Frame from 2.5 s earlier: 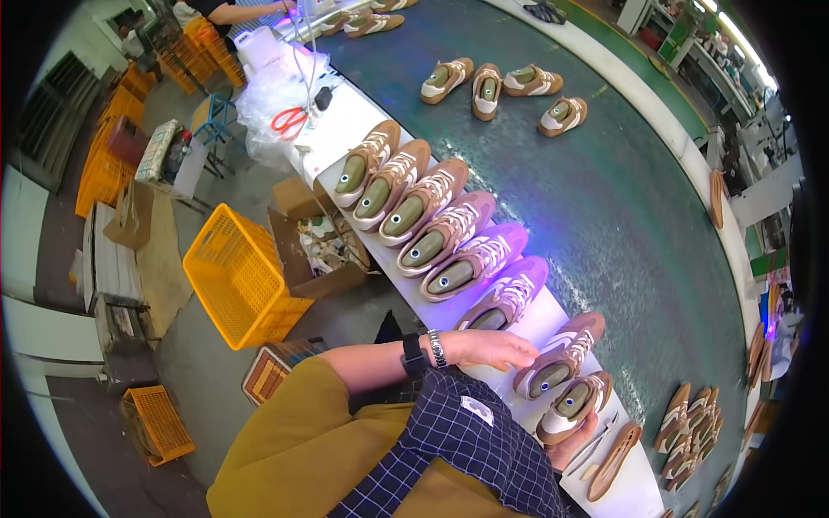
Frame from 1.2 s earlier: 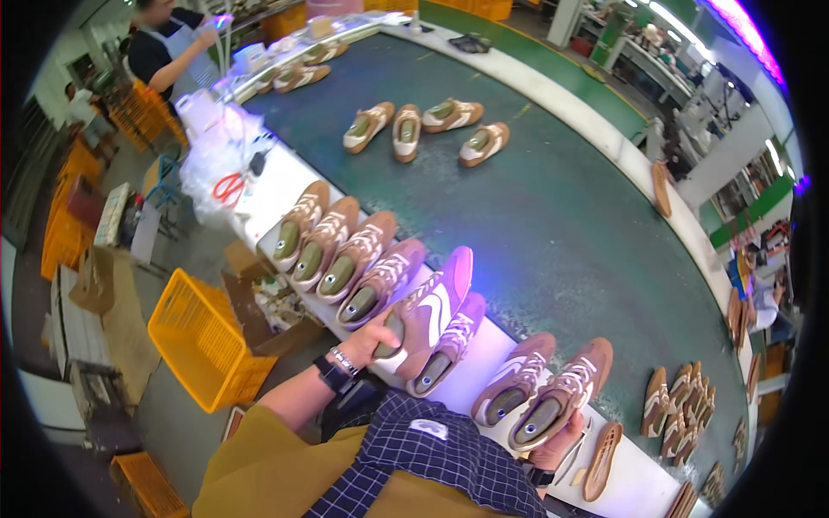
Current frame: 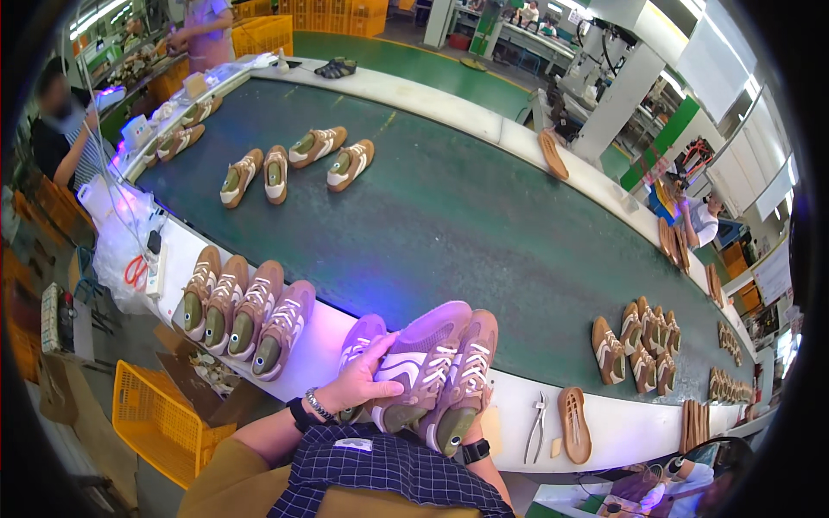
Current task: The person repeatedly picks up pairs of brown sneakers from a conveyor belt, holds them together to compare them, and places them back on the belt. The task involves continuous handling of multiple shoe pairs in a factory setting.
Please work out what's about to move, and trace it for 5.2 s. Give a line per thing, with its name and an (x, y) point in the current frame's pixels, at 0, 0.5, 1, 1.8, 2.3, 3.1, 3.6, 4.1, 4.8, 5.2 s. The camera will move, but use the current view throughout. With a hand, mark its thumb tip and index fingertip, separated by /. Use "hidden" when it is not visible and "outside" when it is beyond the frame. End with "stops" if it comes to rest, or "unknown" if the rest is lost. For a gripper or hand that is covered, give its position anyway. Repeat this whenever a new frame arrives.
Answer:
brown sneaker with white stripes: (464, 379) (468, 357) (479, 346) (475, 350) (482, 353) (483, 372) (468, 381) (468, 384) (468, 376) (465, 358)
brown sneaker with white stripes: (417, 363) (394, 343) (365, 314) (366, 316) (367, 317) (333, 350) (324, 345) stops
brown sneaker with white stripes: (284, 329) (284, 329) (284, 329) (284, 329) (284, 329) (284, 329) (284, 329) (296, 319) (289, 317) (383, 336)
left hand: (403, 390)/(402, 331) (386, 344)/(399, 313) (346, 308)/(354, 296) (354, 312)/(360, 302) (357, 314)/(360, 298) (325, 350)/(340, 342) (331, 369)/(311, 344) (303, 356)/(273, 331) (276, 350)/(280, 316) (358, 376)/(366, 323)
right hand: (473, 393)/(454, 375) (491, 366)/(469, 346) (492, 354)/(485, 337) (488, 357)/(478, 342) (490, 361)/(482, 344) (511, 368)/(478, 352) (493, 373)/(461, 363) (494, 375)/(461, 364) (496, 376)/(457, 362) (492, 377)/(450, 348)

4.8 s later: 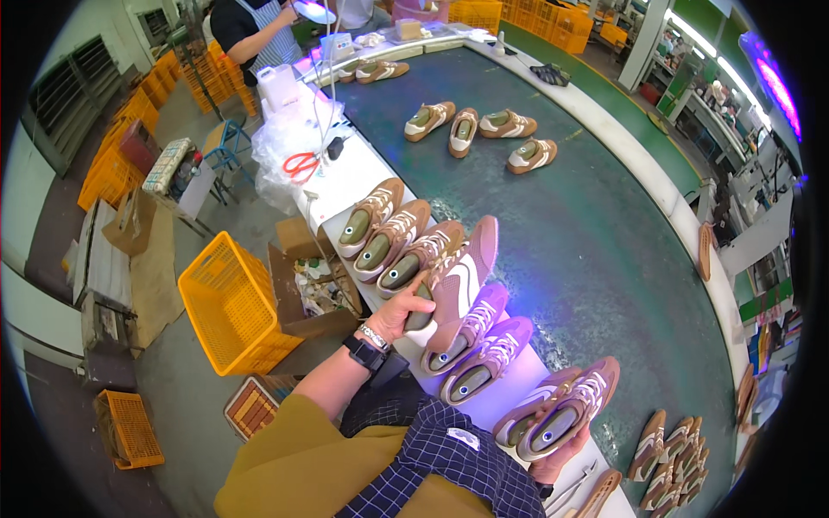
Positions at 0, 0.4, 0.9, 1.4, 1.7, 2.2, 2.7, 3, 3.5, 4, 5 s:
brown sneaker with white stripes: (570, 409) (576, 393) (568, 396) (558, 399) (555, 404) (558, 406) (582, 397) (579, 395) (575, 394) (573, 398) (570, 405)
brown sneaker with white stripes: (459, 281) (540, 340) (559, 360) (541, 373) (547, 383) (545, 384) (530, 315) (528, 318) (525, 319) (525, 319) (530, 326)
left hand: (433, 304)/(447, 275) (504, 364)/(528, 320) (549, 375)/(559, 337) (532, 366)/(546, 340) (540, 383)/(560, 346) (542, 383)/(562, 347) (526, 310)/(533, 292) (526, 312)/(530, 296) (525, 313)/(528, 299) (523, 316)/(526, 302) (531, 310)/(544, 302)
right hand: (592, 421)/(567, 393) (594, 419)/(572, 377) (587, 423)/(573, 391) (579, 422)/(563, 396) (577, 424)/(557, 395) (579, 424)/(566, 395) (603, 411)/(605, 388) (599, 407)/(595, 389) (596, 405)/(591, 388) (593, 409)/(589, 392) (594, 421)/(592, 396)

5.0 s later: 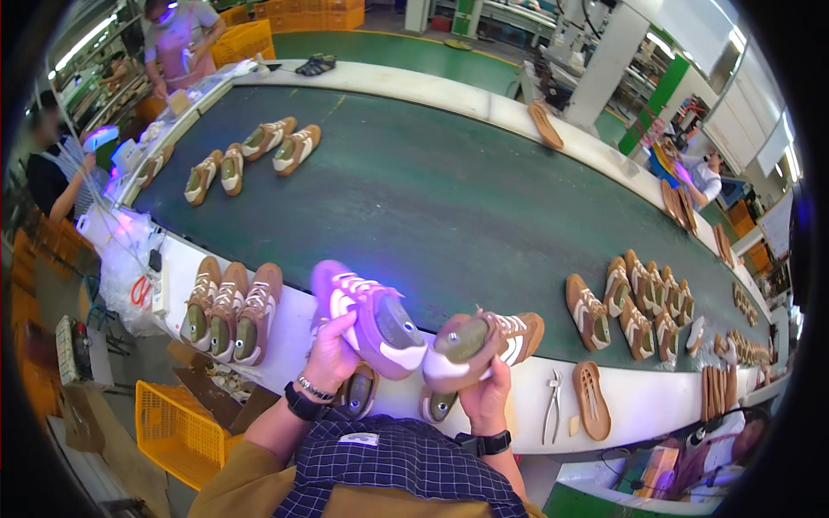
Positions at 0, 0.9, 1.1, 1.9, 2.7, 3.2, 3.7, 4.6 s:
brown sneaker with white stripes: (479, 348) (432, 174) (423, 160) stops
brown sneaker with white stripes: (322, 344) (322, 344) (338, 356) (332, 336) (307, 327) stops
brown sneaker with white stripes: (369, 319) (358, 237) stops
brown sneaker with white stripes: (358, 386) (358, 386) (358, 386) (362, 358) (344, 342) stops
brown sneaker with white stripes: (438, 401) (438, 401) (438, 401) (400, 358) (389, 341) stops
brown sneaker with white stripes: (587, 312) (587, 312) (587, 312) (587, 312) (580, 309) (541, 311) (468, 339) (446, 381)
brown sneaker with white stripes: (615, 285) (615, 285) (615, 285) (615, 285) (615, 285) (615, 285) (611, 279) (581, 342)
left hand: (355, 307)/(368, 291) (362, 283)/(361, 269) (362, 330)/(359, 300) (361, 383)/(359, 339) (407, 361)/(412, 336) (484, 339)/(482, 322) (434, 346)/(437, 341) (414, 372)/(451, 394)
right hand: (496, 358)/(482, 336) (471, 184)/(449, 176) (443, 197)/(435, 199) (373, 374)/(410, 342) (583, 327)/(594, 321) (538, 346)/(529, 331) (598, 294)/(616, 294) (588, 386)/(549, 341)

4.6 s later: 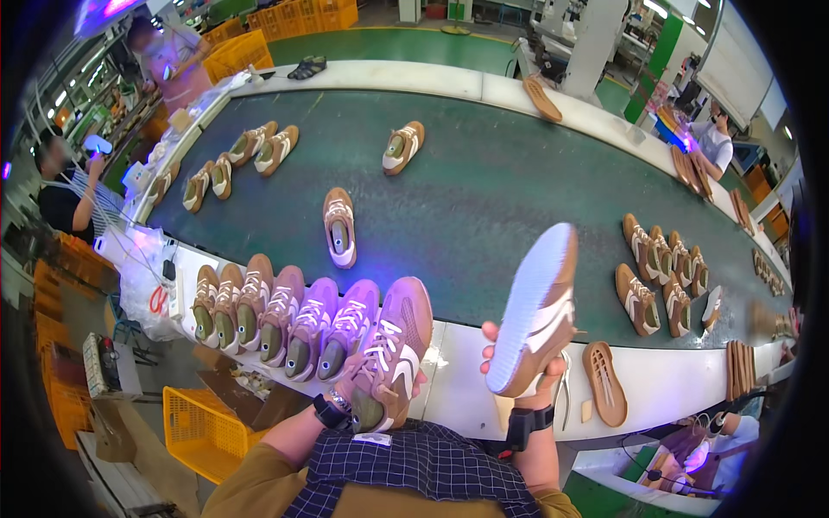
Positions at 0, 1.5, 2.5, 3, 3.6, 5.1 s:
brown sneaker with white stripes: (392, 354) (387, 331) (401, 328) (400, 337) (402, 339) (382, 298)
brown sneaker with white stripes: (535, 311) (465, 326) (459, 329) (454, 350) (455, 353) (497, 322)
left hand: (373, 347)/(416, 372) (375, 338)/(390, 320) (375, 327)/(413, 321) (378, 334)/(416, 327) (376, 341)/(418, 332) (364, 292)/(376, 286)
right hand: (554, 362)/(511, 312) (461, 395)/(493, 327) (493, 346)/(480, 313) (479, 375)/(461, 333) (478, 380)/(458, 340) (513, 330)/(504, 316)

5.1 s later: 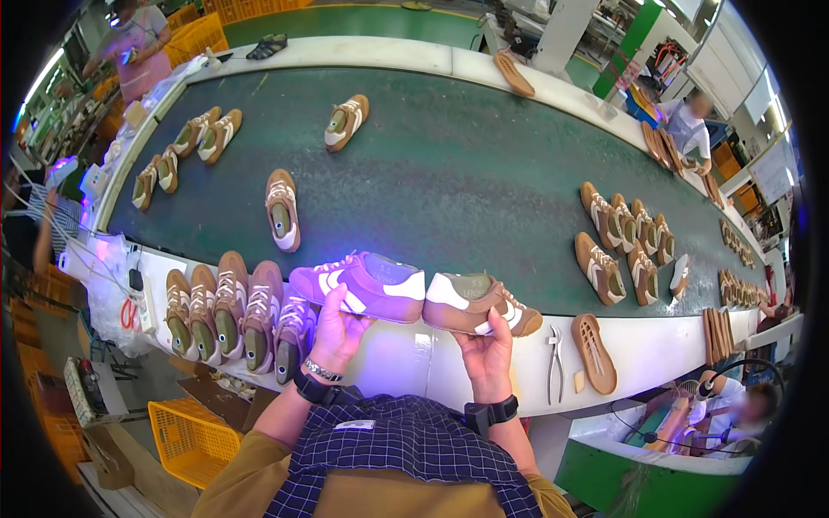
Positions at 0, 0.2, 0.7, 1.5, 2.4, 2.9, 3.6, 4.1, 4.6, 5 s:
brown sneaker with white stripes: (262, 315) (262, 315) (262, 315) (262, 315) (262, 315) (262, 315) (262, 315) (263, 310) (257, 319) (335, 322)
brown sneaker with white stripes: (360, 287) (361, 288) (356, 291) (400, 321) (401, 328) stops
brown sneaker with white stripes: (479, 304) (480, 305) (485, 309) (476, 334) (458, 354) (463, 353) (461, 354) (456, 357) (458, 351) (467, 328)
left hand: (342, 283)/(353, 275) (344, 284)/(356, 275) (341, 289)/(352, 276) (378, 311)/(397, 305) (241, 346)/(252, 342) (243, 361)/(248, 369) (289, 379)/(289, 388) (280, 343)/(254, 330) (247, 335)/(253, 328) (303, 367)/(320, 321)
right hand: (495, 310)/(483, 295) (494, 311)/(483, 296) (495, 317)/(486, 300) (500, 335)/(478, 312) (476, 347)/(453, 336) (478, 342)/(457, 333) (477, 345)/(455, 335) (473, 350)/(450, 338) (478, 348)/(456, 337) (491, 342)/(458, 326)

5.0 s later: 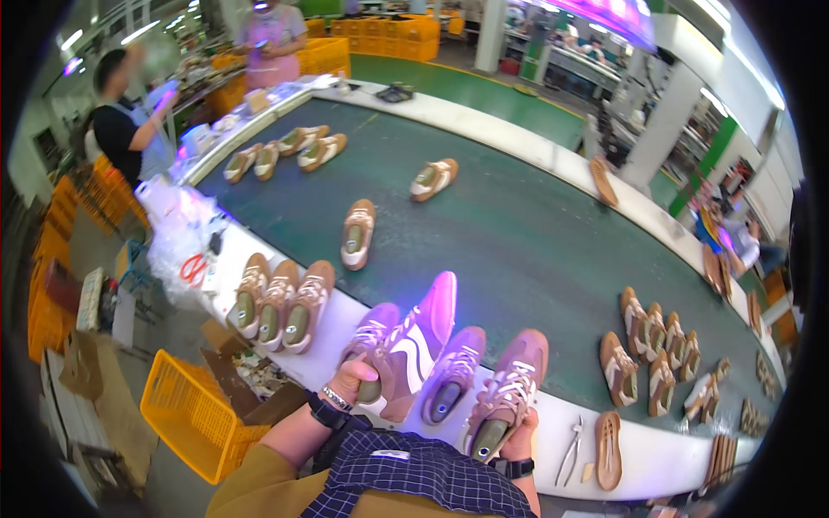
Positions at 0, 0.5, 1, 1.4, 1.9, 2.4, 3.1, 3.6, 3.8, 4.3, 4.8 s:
brown sneaker with white stripes: (411, 347) (474, 369) (512, 377) (503, 387) (486, 376) (462, 344) (457, 332) (459, 335) (458, 335) (457, 334) (440, 343)
brown sneaker with white stripes: (506, 394) (516, 405) (526, 407) (520, 412) (538, 395) (547, 379) (547, 375) (548, 377) (548, 379) (556, 381) (536, 401)
left hand: (364, 376)/(392, 345) (436, 392)/(455, 357) (475, 412)/(486, 374) (479, 411)/(500, 375) (473, 384)/(486, 350) (458, 345)/(466, 329) (445, 328)/(453, 321) (449, 330)/(457, 323) (448, 331)/(457, 324) (451, 336)/(457, 325) (431, 343)/(442, 331)
right hand: (524, 410)/(498, 391) (533, 428)/(506, 392) (533, 411)/(514, 388) (524, 420)/(505, 399) (544, 420)/(534, 382) (549, 396)/(548, 369) (563, 380)/(554, 367) (563, 381)/(552, 367) (563, 383)/(553, 369) (567, 386)/(559, 371) (561, 394)/(533, 383)

